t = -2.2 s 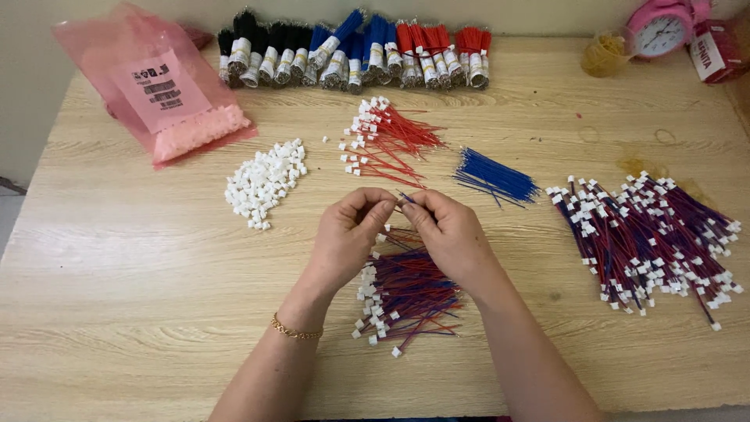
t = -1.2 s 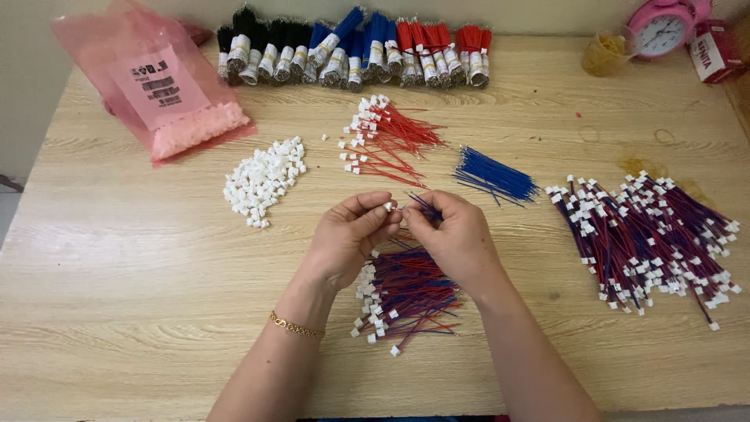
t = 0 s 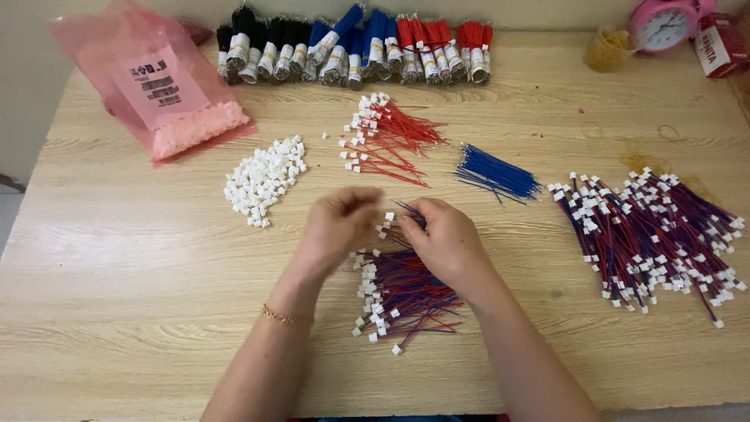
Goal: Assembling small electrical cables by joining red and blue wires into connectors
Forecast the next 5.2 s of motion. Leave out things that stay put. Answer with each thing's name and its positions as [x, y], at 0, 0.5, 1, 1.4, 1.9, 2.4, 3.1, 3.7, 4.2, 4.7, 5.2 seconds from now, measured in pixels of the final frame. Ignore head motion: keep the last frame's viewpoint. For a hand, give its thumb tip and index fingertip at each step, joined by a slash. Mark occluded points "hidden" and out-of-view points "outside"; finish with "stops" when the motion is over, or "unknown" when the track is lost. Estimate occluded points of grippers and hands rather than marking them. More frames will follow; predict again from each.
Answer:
red wire with white connector: hidden hidden [389, 170] [374, 160] [389, 205] [399, 208] stops
few blue wires: [414, 213] [425, 192] [419, 196] [412, 196] [417, 207] [433, 207] [430, 213] stops
left hand: [378, 212]/[381, 198] [370, 160]/[366, 157] [371, 173]/[371, 166] [357, 160]/[367, 156] [397, 199]/[398, 190] [402, 211]/[405, 197] [393, 212]/[397, 200] stops
right hand: [404, 219]/[405, 219] [416, 196]/[413, 205] [416, 201]/[411, 195] [414, 199]/[408, 195] [411, 208]/[405, 206] [412, 207]/[411, 205] [412, 213]/[414, 216] [412, 214]/[413, 221] [414, 211]/[418, 219] stops

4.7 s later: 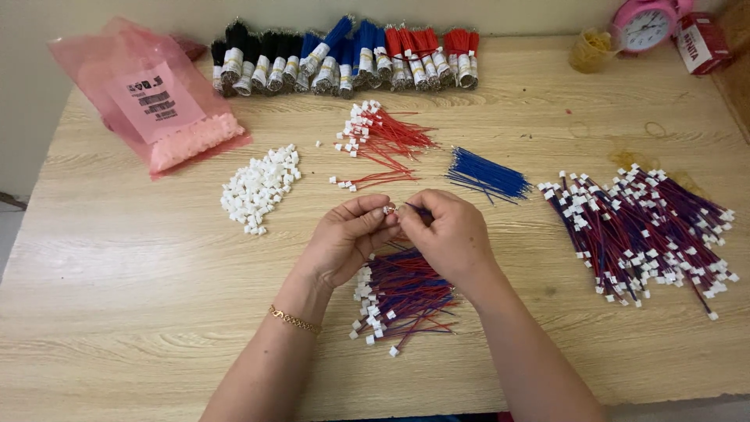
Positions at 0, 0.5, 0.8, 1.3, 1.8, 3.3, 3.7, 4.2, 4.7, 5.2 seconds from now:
red wire with white connector: [389, 212] [391, 212] [393, 213] [391, 219] [398, 228] hidden hidden hidden hidden hidden
red wire with white connector: [371, 176] [371, 176] [371, 176] [371, 176] [373, 176] [389, 217] [390, 217] [390, 217] [391, 217] [394, 225]
few blue wires: [420, 212] [418, 212] [417, 213] [413, 218] [418, 197] [418, 219] [420, 219] [420, 219] [419, 221] [404, 221]
left hand: [381, 213]/[387, 201] [384, 216]/[390, 204] [387, 214]/[391, 203] [393, 221]/[396, 211] [360, 192]/[357, 185] [382, 214]/[387, 207] [384, 215]/[389, 206] [384, 216]/[389, 207] [385, 215]/[388, 205] [390, 220]/[394, 210]
right hand: [403, 210]/[406, 215] [402, 212]/[406, 217] [407, 213]/[408, 217] [399, 220]/[403, 223] [411, 198]/[413, 195] [400, 219]/[404, 222] stops

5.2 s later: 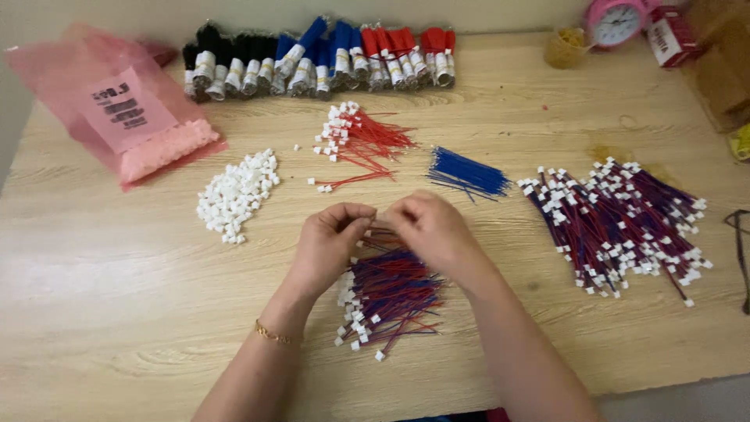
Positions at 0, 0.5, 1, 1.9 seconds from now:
red wire with white connector: [375, 227] [396, 231] [398, 232] hidden
small bunch of blue wires: hidden [451, 159] [472, 137] [538, 114]
left hand: [371, 223]/[375, 213] [372, 236]/[374, 226] [364, 232]/[368, 226] [453, 232]/[445, 226]
right hand: [391, 220]/[390, 223] [453, 170]/[463, 154] [474, 146]/[479, 146] [530, 123]/[533, 122]

